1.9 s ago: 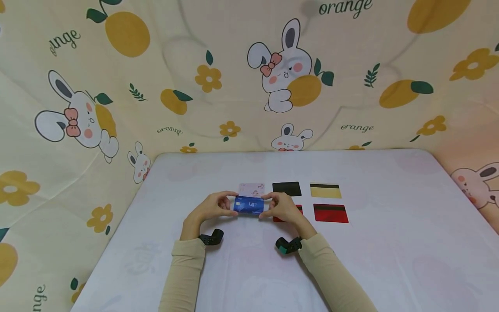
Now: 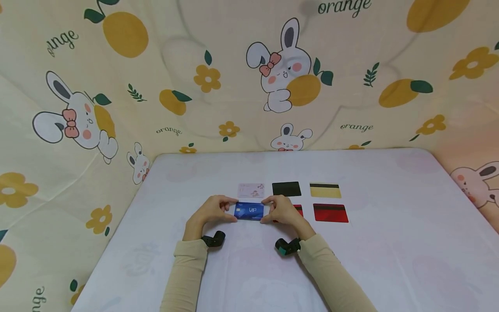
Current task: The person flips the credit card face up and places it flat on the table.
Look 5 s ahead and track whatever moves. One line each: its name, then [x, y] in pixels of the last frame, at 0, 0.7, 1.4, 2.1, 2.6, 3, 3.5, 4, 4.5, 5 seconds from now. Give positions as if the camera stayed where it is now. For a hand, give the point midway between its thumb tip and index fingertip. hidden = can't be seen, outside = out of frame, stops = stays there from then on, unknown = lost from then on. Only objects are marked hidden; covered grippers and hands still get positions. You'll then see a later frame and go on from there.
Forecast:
left hand: [242, 211] [242, 211] [247, 203] [268, 194] [279, 192] stops
right hand: [266, 212] [266, 212] [272, 205] [289, 198] [298, 192] [301, 189] stops

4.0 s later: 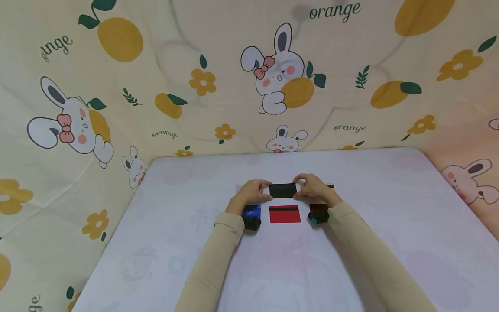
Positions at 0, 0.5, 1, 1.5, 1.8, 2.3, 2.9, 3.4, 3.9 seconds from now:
left hand: [277, 191] [276, 191] [277, 191] [277, 190] [276, 191] [276, 191] [278, 190] [285, 189] [291, 189]

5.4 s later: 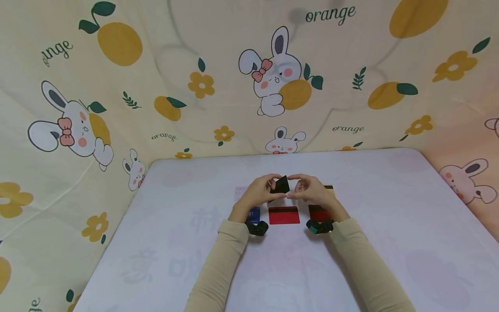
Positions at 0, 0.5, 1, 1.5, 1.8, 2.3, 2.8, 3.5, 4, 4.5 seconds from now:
left hand: [288, 188] [286, 185] [288, 182] [290, 181] [291, 180] [291, 179] [291, 177] [289, 176] stops
right hand: [292, 187] [290, 189] [290, 189] [286, 194] [285, 194] [285, 195] [286, 195] [287, 191] [289, 191] [291, 191]

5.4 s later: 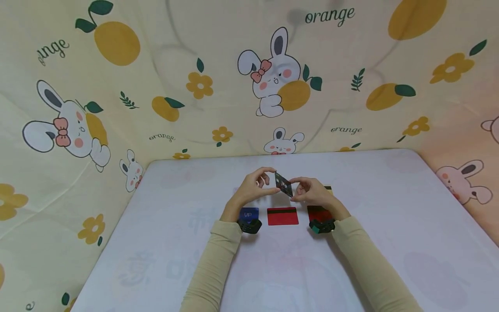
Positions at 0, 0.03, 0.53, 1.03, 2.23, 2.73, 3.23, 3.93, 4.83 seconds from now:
left hand: [282, 181] [282, 181] [280, 183] [279, 185] [276, 189] [275, 190] stops

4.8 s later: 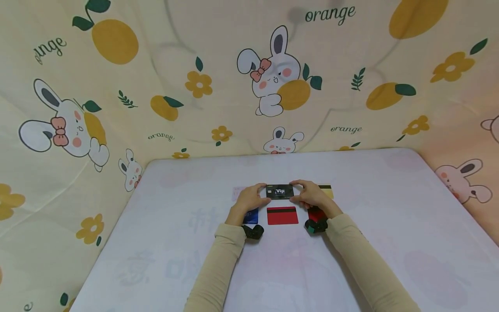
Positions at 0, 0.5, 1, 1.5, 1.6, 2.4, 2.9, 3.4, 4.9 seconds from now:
left hand: [273, 192] [273, 192] [273, 193] [273, 193] [273, 193] [275, 198] [275, 205] [274, 213] [275, 215]
right hand: [294, 191] [294, 191] [294, 192] [294, 192] [294, 191] [296, 196] [298, 203] [297, 208] [299, 215]

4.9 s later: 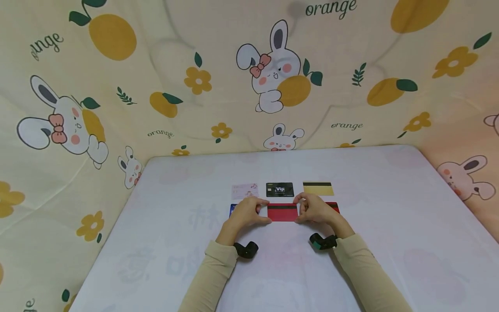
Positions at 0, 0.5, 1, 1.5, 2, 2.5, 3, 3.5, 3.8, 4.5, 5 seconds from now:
left hand: [275, 212] [275, 213] [275, 210] [274, 210] [274, 209] [276, 208] [276, 209] [276, 206] [280, 205] [287, 206] [287, 206]
right hand: [299, 212] [299, 213] [298, 212] [299, 209] [298, 205] [298, 202] [298, 201] [297, 202] [295, 202] [292, 206] [291, 205]

